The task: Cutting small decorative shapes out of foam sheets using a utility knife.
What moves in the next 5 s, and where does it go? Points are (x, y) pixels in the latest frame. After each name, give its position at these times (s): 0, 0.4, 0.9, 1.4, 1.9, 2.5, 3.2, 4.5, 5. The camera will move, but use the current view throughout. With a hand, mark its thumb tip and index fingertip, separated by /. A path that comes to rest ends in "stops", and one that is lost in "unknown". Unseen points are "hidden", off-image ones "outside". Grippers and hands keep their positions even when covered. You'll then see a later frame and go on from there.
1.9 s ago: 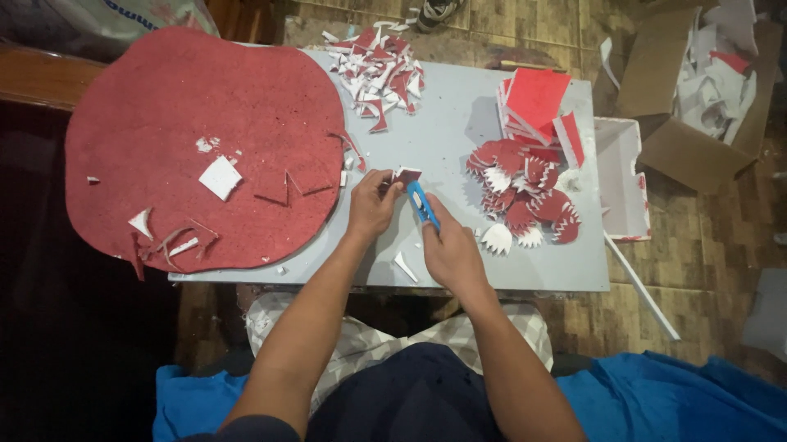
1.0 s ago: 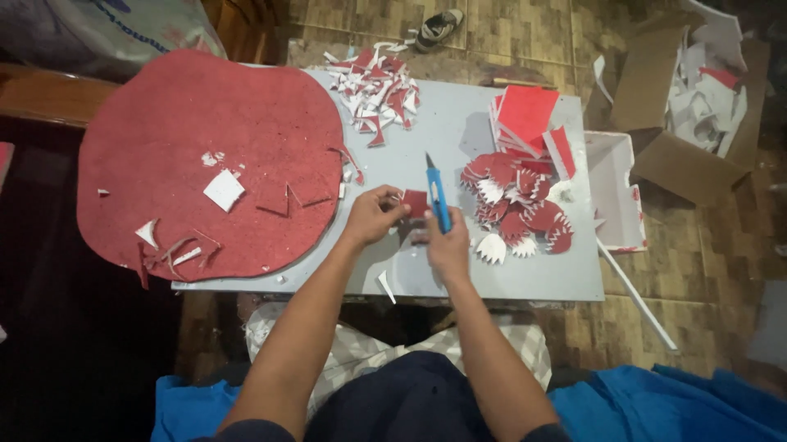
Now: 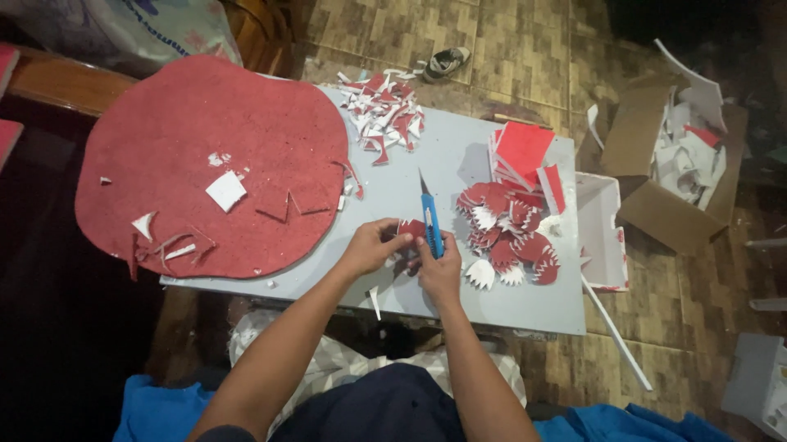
blue utility knife: (432, 222) (424, 236) (412, 232) (411, 234) (410, 232) (412, 229) (409, 221) (417, 230) (418, 225)
red foam piece with zigzag edge: (411, 233) (396, 200) stops
left hand: (409, 240)/(407, 230) (395, 199)/(392, 190) (397, 198)/(395, 192) (398, 199)/(396, 193) (397, 203)/(393, 193) (400, 207)/(396, 196) (400, 209)/(400, 199) (396, 203)/(394, 190) (397, 208)/(398, 196)
right hand: (421, 238)/(428, 234) (423, 257)/(431, 236) (414, 258)/(420, 231) (413, 259)/(418, 231) (413, 260)/(419, 230) (414, 256)/(422, 225) (412, 247)/(419, 221) (419, 251)/(426, 226) (422, 244)/(426, 221)

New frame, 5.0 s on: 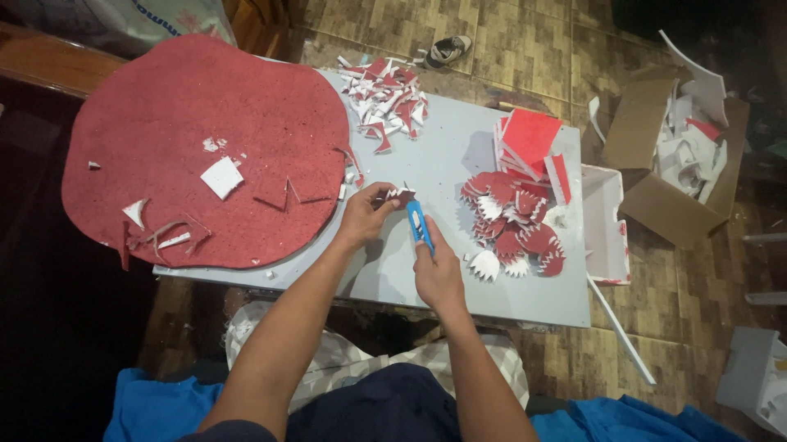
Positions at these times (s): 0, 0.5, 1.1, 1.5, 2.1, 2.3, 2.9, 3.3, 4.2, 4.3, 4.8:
blue utility knife: (418, 223) (421, 228) (420, 222) (433, 239) (420, 235) (413, 235) (414, 235) (417, 233) (419, 230) (423, 236) (424, 234)
right hand: (423, 244)/(426, 219) (425, 250)/(426, 225) (422, 240)/(422, 220) (443, 262)/(443, 238) (423, 268)/(429, 234) (417, 266)/(422, 233) (418, 266)/(422, 232) (420, 262)/(425, 228) (421, 261)/(426, 230) stops

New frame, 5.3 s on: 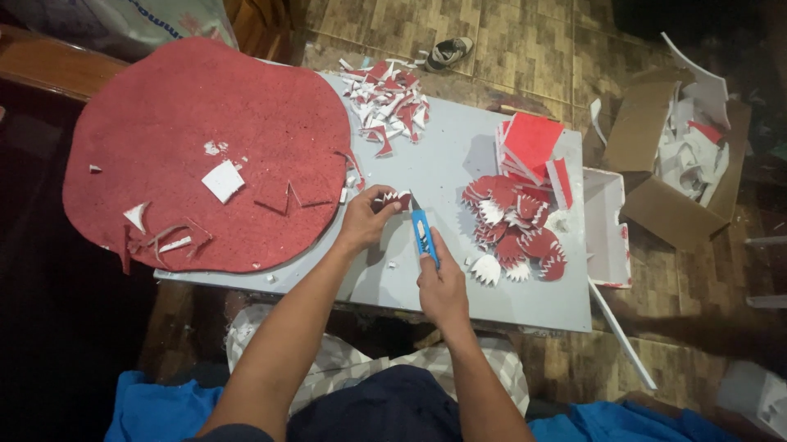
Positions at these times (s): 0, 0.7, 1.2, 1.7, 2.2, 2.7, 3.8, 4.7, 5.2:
blue utility knife: (424, 235) (428, 224) (433, 229) (431, 197) (446, 228) (420, 241) (416, 239) (415, 238) (421, 241)
red foam piece with zigzag edge: (397, 201) (395, 205) (396, 203) (401, 217) (399, 208) stops
left hand: (397, 207)/(396, 195) (403, 211)/(402, 201) (396, 209)/(394, 191) (404, 224)/(399, 199) (402, 214)/(398, 198) stops
right hand: (427, 258)/(431, 232) (430, 244)/(433, 222) (434, 249)/(436, 233) (428, 217)/(436, 199) (443, 251)/(453, 231) (422, 270)/(430, 240) (420, 270)/(426, 240) (421, 269)/(424, 237) (426, 264)/(429, 241)

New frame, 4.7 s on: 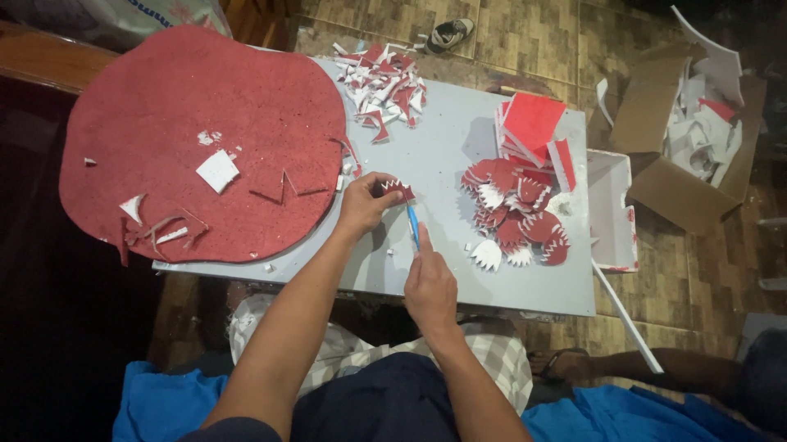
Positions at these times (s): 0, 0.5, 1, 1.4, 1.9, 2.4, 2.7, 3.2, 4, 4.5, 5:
blue utility knife: (413, 225) (420, 228) (417, 225) (427, 225) (418, 222) (418, 222) (426, 223) (423, 222) (420, 222) (426, 220) (429, 224)
right hand: (420, 256)/(422, 224) (425, 251)/(428, 228) (421, 241)/(425, 221) (430, 247)/(437, 219) (426, 253)/(425, 219) (427, 253)/(426, 224) (428, 244)/(435, 215) (427, 252)/(432, 220) (423, 254)/(429, 221) (428, 254)/(434, 221) (433, 247)/(439, 222)

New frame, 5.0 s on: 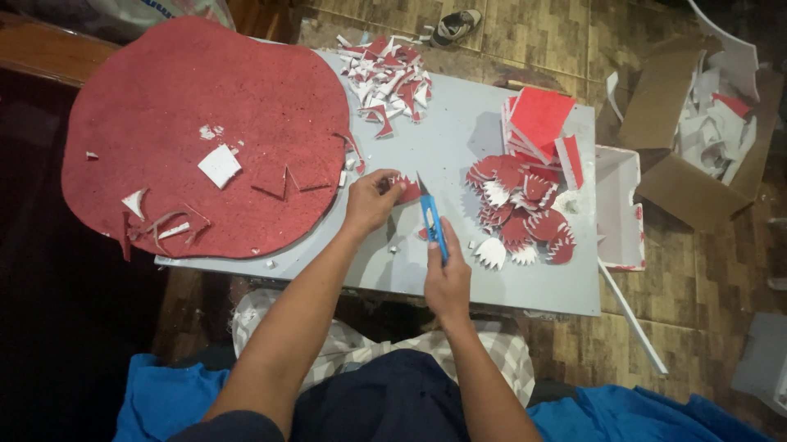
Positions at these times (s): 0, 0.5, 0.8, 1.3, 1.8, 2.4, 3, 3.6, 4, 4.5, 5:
blue utility knife: (433, 221) (448, 214) (443, 223) (447, 218) (391, 231) (445, 220) (429, 212) (418, 213) stops
red foam piece with zigzag edge: (405, 189) (411, 78) stops
red foam square: (309, 176) (309, 176) (309, 176) (309, 176) (327, 177) (403, 183) (411, 178) stops
left hand: (403, 189)/(399, 177) (408, 85)/(377, 36) (318, 191)/(303, 157) (299, 189)/(293, 163) (332, 192)/(315, 180) (397, 205)/(389, 164) (401, 182)/(398, 167) (400, 187)/(396, 176) (400, 187)/(396, 175) (401, 189)/(397, 177) (407, 195)/(399, 175)
right hand: (436, 244)/(442, 219) (449, 238)/(452, 219) (447, 244)/(449, 225) (450, 238)/(448, 226) (401, 250)/(391, 244) (448, 240)/(446, 227) (425, 239)/(436, 214) (419, 239)/(426, 212) stops

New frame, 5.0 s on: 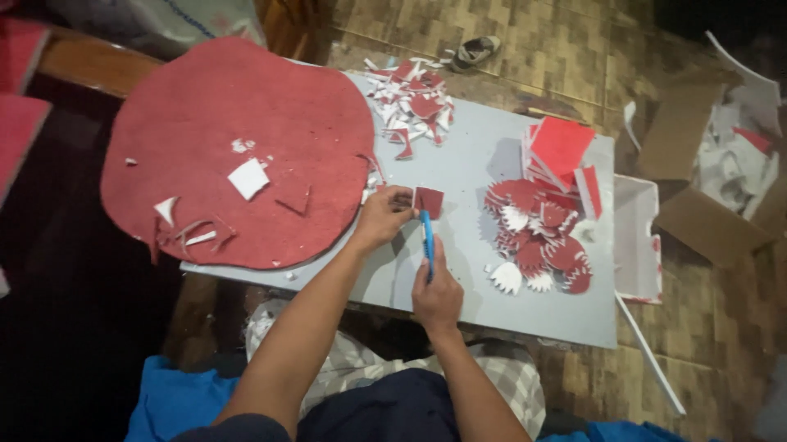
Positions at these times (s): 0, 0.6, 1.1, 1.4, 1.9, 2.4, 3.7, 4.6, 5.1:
blue utility knife: (428, 236) (429, 235) (428, 229) (431, 225) (428, 215) (432, 224) (428, 217) (431, 215) (432, 229)
red foam square: (428, 203) (427, 200) (427, 200) (429, 199) (429, 203) (429, 200) (423, 198) (413, 190) (413, 196)
right hand: (426, 262)/(435, 234) (428, 261)/(436, 231) (430, 257)/(435, 225) (434, 252)/(440, 222) (429, 242)/(435, 213) (433, 254)/(438, 221) (432, 244)/(435, 214) (436, 234)/(437, 211) (436, 246)/(435, 224)

